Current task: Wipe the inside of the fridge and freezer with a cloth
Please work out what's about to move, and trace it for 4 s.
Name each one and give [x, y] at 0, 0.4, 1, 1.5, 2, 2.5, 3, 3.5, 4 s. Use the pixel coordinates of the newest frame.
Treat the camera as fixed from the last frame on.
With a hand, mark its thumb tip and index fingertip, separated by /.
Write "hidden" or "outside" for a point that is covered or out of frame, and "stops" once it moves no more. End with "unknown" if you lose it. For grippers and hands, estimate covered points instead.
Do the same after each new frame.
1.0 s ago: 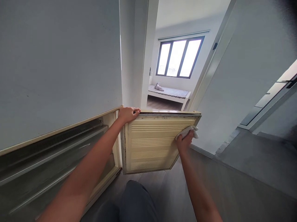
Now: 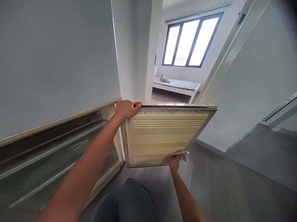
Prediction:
white cleaning cloth: [181, 154] [184, 140] [166, 147] [155, 146] [154, 147] [141, 143] [134, 154] [144, 160] [139, 161]
right hand: [174, 154]/[183, 149] [174, 143]/[183, 137] [155, 151]/[154, 146] [157, 141]/[163, 140] [142, 147]/[153, 142] [137, 151]/[129, 145] [134, 161]/[125, 156] [144, 165]/[136, 163] [142, 164]/[136, 159]

